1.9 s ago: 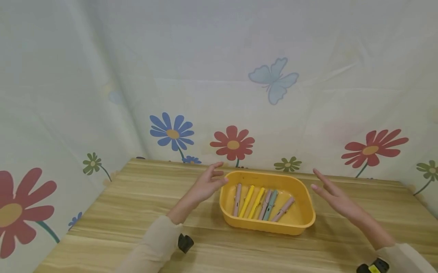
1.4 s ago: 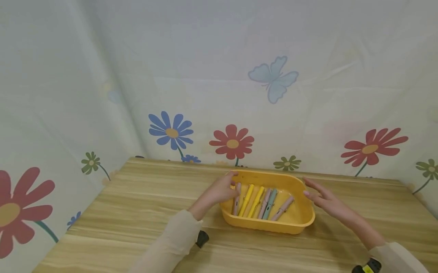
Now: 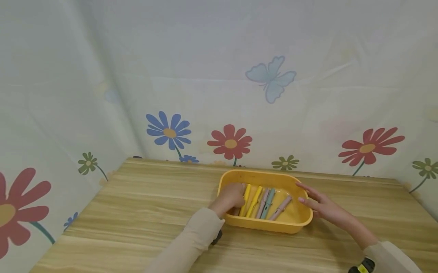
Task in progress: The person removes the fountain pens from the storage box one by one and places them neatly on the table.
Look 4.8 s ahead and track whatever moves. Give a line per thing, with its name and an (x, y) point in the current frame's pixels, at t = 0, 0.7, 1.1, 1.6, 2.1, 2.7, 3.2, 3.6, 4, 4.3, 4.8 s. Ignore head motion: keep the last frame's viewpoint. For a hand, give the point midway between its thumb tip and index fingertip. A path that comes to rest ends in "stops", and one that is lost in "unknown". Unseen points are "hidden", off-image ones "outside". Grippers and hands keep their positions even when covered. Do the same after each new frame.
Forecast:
mauve fountain pen: (240, 199) (239, 189) (230, 185) (211, 192) (201, 209) (203, 223) (204, 230) stops
left hand: (237, 197) (237, 184) (229, 178) (211, 184) (201, 200) (201, 216) (203, 223) (203, 224) (203, 224) (203, 223) (197, 217)

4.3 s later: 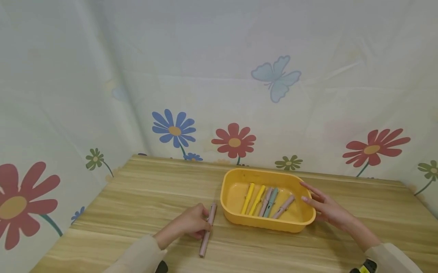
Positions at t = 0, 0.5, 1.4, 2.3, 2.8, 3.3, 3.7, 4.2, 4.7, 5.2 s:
yellow fountain pen: (248, 199) (248, 199) (248, 199) (248, 199) (248, 199) (248, 199) (249, 198) (250, 197) (249, 192) (248, 188)
left hand: (206, 220) (201, 214) (221, 191) (246, 187) (249, 189) (245, 192) (243, 199) (243, 201) (245, 190) (246, 183)

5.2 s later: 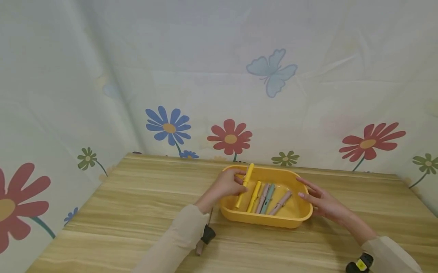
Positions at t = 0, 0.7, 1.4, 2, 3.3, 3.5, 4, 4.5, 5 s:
yellow fountain pen: (244, 185) (224, 185) (204, 195) (195, 210) (194, 223) stops
left hand: (243, 181) (223, 179) (203, 188) (195, 204) (193, 216) stops

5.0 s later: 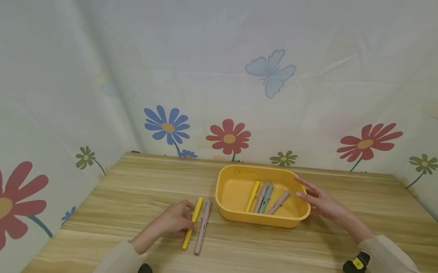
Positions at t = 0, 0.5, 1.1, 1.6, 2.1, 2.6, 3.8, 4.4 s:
yellow fountain pen: (192, 223) (199, 203) stops
left hand: (192, 215) (195, 203) (213, 191) (231, 186) (249, 182) (254, 189) (249, 194) (237, 196)

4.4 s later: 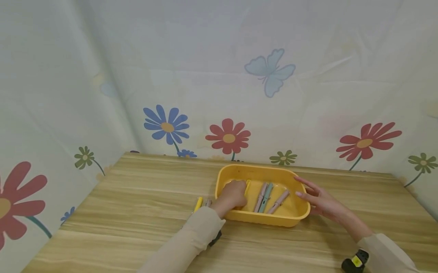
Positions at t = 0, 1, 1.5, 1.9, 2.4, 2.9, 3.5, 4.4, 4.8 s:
yellow fountain pen: (245, 193) (245, 190) (244, 187) (237, 181) (219, 185) (202, 190) (190, 201) (182, 215) (181, 217)
left hand: (237, 196) (242, 188) (242, 181) (236, 175) (218, 178) (202, 183) (190, 193) (183, 207) (181, 210)

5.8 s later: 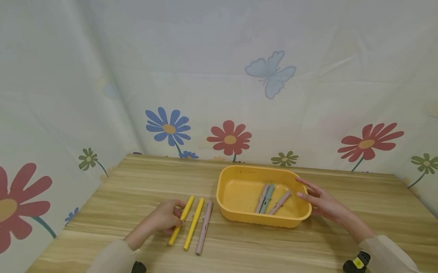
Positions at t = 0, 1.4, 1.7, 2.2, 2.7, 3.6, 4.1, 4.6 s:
left hand: (182, 213) (181, 215) (181, 214) (184, 203) (198, 194) (230, 182) (251, 184) (261, 187)

